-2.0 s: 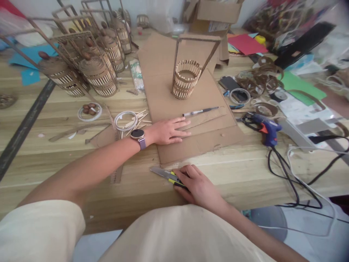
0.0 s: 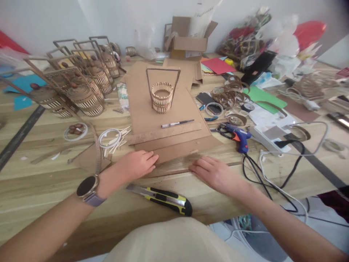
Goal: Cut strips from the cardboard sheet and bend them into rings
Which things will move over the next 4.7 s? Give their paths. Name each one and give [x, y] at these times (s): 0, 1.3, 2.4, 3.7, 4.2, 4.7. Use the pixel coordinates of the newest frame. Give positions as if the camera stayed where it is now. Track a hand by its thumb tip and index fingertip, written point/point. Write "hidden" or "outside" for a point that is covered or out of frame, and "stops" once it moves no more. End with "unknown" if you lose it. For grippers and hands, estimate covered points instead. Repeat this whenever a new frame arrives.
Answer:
narrow cardboard strip: [173, 172] [175, 141] [175, 145] [175, 143] [181, 142] [182, 143]
left hand: [153, 165]/[156, 159] [167, 163]/[168, 172] [161, 163]/[162, 173] [168, 166]/[168, 166] [180, 170]/[172, 175] [184, 175]/[178, 178]
right hand: [194, 171]/[189, 170] [177, 133]/[173, 136] [176, 137]/[177, 141] [173, 173]/[169, 173] [178, 181]/[177, 181] [178, 183]/[181, 187]

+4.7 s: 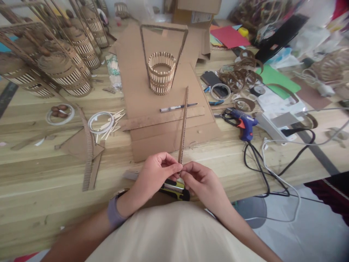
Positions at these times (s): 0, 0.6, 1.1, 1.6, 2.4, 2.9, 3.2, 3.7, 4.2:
left hand: [184, 165]/[178, 168] [184, 167]/[179, 170] [183, 166]/[178, 170] [181, 165]/[180, 168] [173, 171]/[176, 176] [173, 172]/[176, 175] [171, 173]/[173, 177] [176, 170]/[176, 174] [180, 169]/[180, 173]
right hand: [178, 172]/[181, 176] [178, 173]/[180, 177] [179, 173]/[182, 180] [180, 173]/[184, 180] [180, 172]/[181, 176] [179, 172]/[180, 176] [180, 173]/[181, 177] [184, 170]/[182, 171] [188, 170]/[184, 172]

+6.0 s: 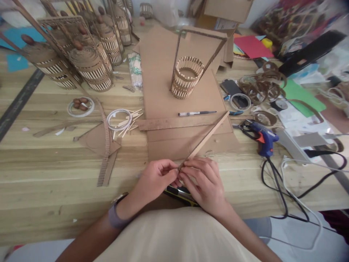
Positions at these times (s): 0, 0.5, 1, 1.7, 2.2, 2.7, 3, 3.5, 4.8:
narrow cardboard strip: [204, 140] [206, 139] [206, 139] [211, 143] [210, 143] [211, 142] [211, 143] [204, 139] [201, 138]
left hand: [182, 172]/[181, 175] [183, 173]/[187, 176] [190, 174]/[190, 176] [188, 173]/[190, 178] [194, 174]/[196, 179] [200, 174]/[200, 182] [203, 172]/[199, 184] [197, 173]/[197, 181] [193, 170]/[193, 181]
right hand: [183, 173]/[181, 172] [186, 173]/[182, 174] [189, 174]/[186, 174] [194, 174]/[192, 175] [194, 174]/[192, 174] [200, 175]/[198, 176] [198, 176]/[196, 176] [199, 174]/[199, 175] [195, 172]/[192, 172]

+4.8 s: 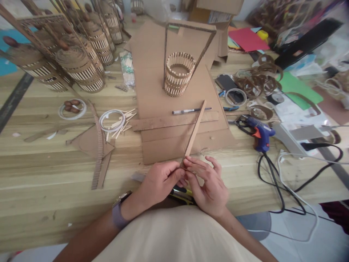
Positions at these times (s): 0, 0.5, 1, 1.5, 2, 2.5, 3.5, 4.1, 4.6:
narrow cardboard strip: [194, 136] [193, 140] [192, 141] [191, 141] [190, 142] [190, 137] [186, 141] [184, 148] [180, 148]
left hand: [186, 169]/[186, 180] [188, 173]/[190, 184] [186, 170]/[187, 182] [186, 171]/[189, 180] [186, 173]/[188, 187] [186, 169]/[187, 179] [184, 169]/[188, 178] [187, 168]/[189, 173] [181, 167]/[181, 173]
right hand: [188, 171]/[185, 172] [196, 171]/[198, 179] [189, 172]/[187, 171] [189, 174]/[187, 172] [192, 170]/[189, 167] [189, 171]/[184, 169] [187, 170]/[183, 171] [190, 169]/[185, 167] [185, 170]/[181, 168]

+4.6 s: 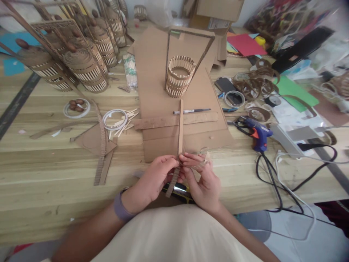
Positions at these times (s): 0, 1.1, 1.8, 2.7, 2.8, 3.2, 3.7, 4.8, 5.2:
narrow cardboard strip: [181, 146] [185, 142] [191, 141] [190, 144] [190, 144] [193, 144] [199, 147] [197, 147] [191, 147]
left hand: [181, 164]/[181, 170] [177, 166]/[180, 173] [182, 161]/[182, 175] [185, 162]/[184, 178] [185, 162]/[184, 178] [188, 164]/[184, 179] [195, 169]/[192, 182] [197, 168]/[189, 181] [193, 169]/[191, 182]
right hand: [185, 167]/[181, 164] [186, 161]/[180, 160] [187, 161]/[184, 159] [192, 159]/[188, 156] [192, 158]/[188, 156] [190, 166]/[189, 163] [200, 170]/[201, 169] [199, 168]/[199, 167] [202, 165]/[200, 168]

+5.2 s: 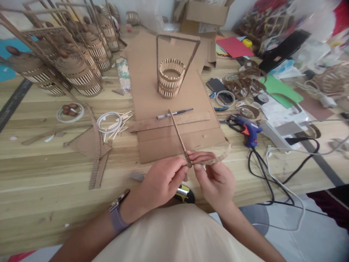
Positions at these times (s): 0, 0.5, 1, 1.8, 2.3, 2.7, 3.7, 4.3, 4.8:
left hand: [185, 166]/[183, 179] [185, 167]/[179, 179] [181, 165]/[178, 178] [178, 166]/[177, 172] [176, 165]/[175, 171] [178, 163]/[178, 173] [182, 160]/[180, 172] [182, 162]/[179, 177] [181, 160]/[178, 174]
right hand: [194, 162]/[192, 165] [187, 167]/[187, 168] [186, 165]/[184, 165] [183, 166]/[180, 167] [183, 163]/[180, 165] [185, 163]/[182, 162] [188, 163]/[184, 163] [192, 162]/[187, 158] [185, 164]/[184, 160]

